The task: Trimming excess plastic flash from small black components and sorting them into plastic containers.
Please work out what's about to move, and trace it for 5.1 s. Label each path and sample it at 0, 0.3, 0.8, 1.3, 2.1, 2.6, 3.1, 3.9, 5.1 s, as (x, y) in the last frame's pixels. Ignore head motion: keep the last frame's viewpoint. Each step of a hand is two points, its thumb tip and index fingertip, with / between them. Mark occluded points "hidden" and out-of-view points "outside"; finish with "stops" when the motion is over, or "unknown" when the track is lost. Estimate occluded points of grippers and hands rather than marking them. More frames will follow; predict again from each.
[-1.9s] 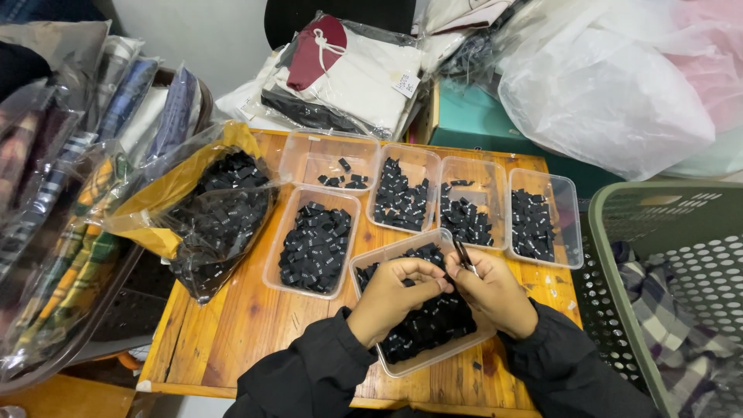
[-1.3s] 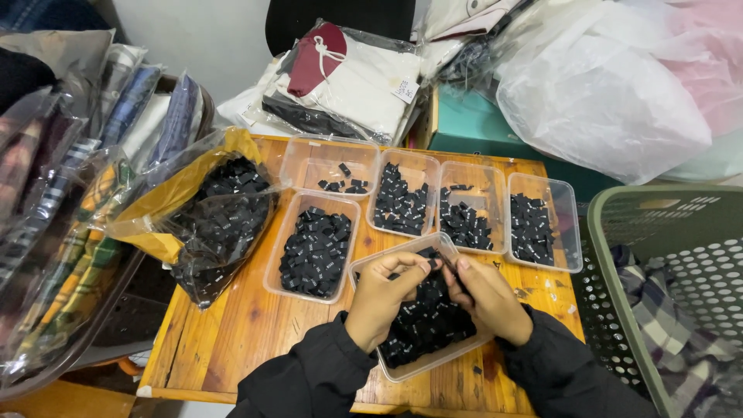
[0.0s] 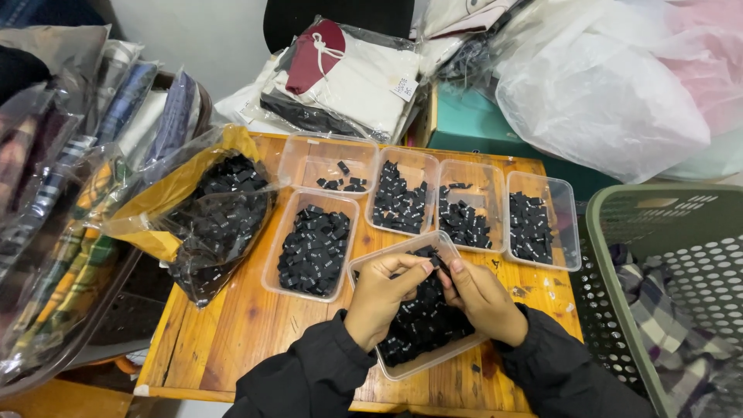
black-bladed thread snips: (449, 274) (449, 274) (448, 274) (448, 273) (448, 272) (448, 272) (447, 273) (465, 265) (468, 263)
right hand: (452, 262)/(445, 290) (452, 262)/(446, 290) (452, 262)/(449, 292) (454, 262)/(448, 291) (453, 256)/(445, 296) (453, 257)/(447, 295) (451, 258)/(446, 298) (455, 256)/(438, 260) (445, 258)/(445, 254)

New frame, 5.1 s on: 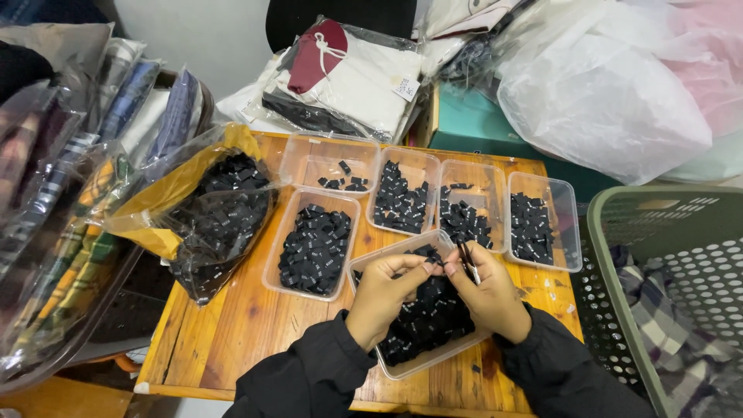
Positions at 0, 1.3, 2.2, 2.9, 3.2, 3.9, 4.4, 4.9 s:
black-bladed thread snips: (469, 264) (467, 265) (449, 275) stops
left hand: (435, 264)/(437, 260) (438, 283)/(440, 277) (426, 266)/(430, 269) stops
right hand: (447, 259)/(447, 254) (443, 261)/(442, 261) (454, 266)/(442, 291) (452, 267)/(448, 294) stops

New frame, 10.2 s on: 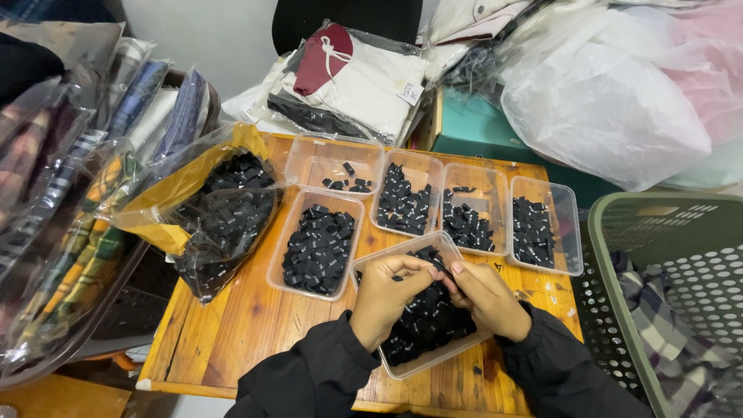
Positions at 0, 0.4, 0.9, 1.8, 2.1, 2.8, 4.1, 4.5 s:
black-bladed thread snips: (450, 276) (451, 276) (452, 275) (474, 261) (556, 216) (483, 283) (474, 270) (478, 268)
small black component: (439, 269) (440, 269) (439, 267) (444, 269) (513, 215) hidden hidden hidden
small black component: hidden hidden hidden hidden hidden (427, 280) (442, 270) (442, 273)
left hand: (435, 271)/(439, 272) (435, 270)/(440, 271) (432, 266)/(439, 269) (426, 262)/(442, 267) (427, 262)/(443, 270) (395, 244)/(447, 239) (435, 264)/(437, 264) (437, 270)/(433, 270)
right hand: (454, 265)/(455, 296) (452, 264)/(456, 295) (454, 264)/(454, 294) (451, 267)/(451, 270) (529, 218)/(526, 220) (446, 283)/(448, 263) (448, 277)/(447, 275) (451, 272)/(449, 277)

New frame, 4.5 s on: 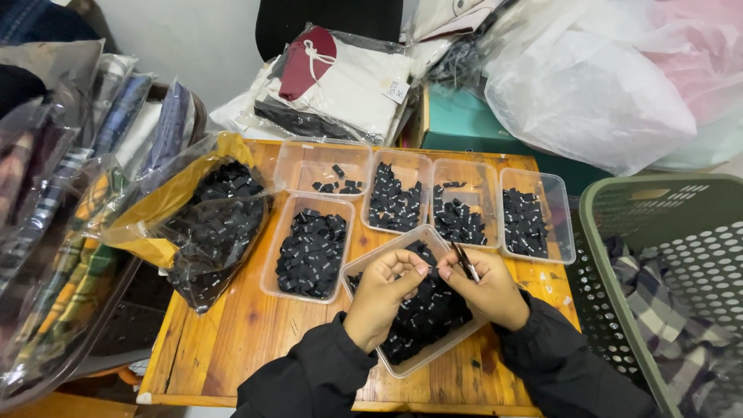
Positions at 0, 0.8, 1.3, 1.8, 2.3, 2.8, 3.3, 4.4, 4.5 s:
black-bladed thread snips: (467, 264) (465, 259) (462, 279) (448, 294) stops
right hand: (441, 268)/(439, 274) (466, 252)/(442, 266) (470, 275)/(451, 290) (442, 271)/(433, 296) stops

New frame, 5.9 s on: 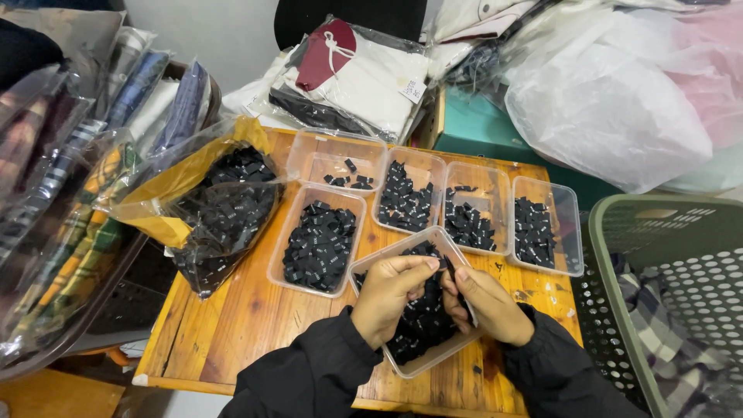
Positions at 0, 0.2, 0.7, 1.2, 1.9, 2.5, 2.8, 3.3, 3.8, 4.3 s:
black-bladed thread snips: (462, 294) (467, 274) (474, 264) (479, 260) (477, 261) (477, 261) (476, 262) (481, 271) (463, 278) (462, 274)
left hand: (435, 264)/(443, 262) (436, 266)/(443, 260) (443, 271)/(451, 267) (446, 276)/(450, 272) (439, 268)/(443, 266) (439, 266)/(443, 268) (437, 268)/(441, 270) (431, 258)/(426, 273) (430, 257)/(434, 269) (437, 263)/(441, 273)
right hand: (457, 272)/(454, 296) (471, 263)/(456, 288) (454, 269)/(454, 274) (463, 262)/(453, 267) (456, 269)/(453, 271) (455, 271)/(451, 271) (456, 268)/(453, 273) (478, 255)/(460, 270) (462, 263)/(455, 286) (463, 261)/(456, 286)

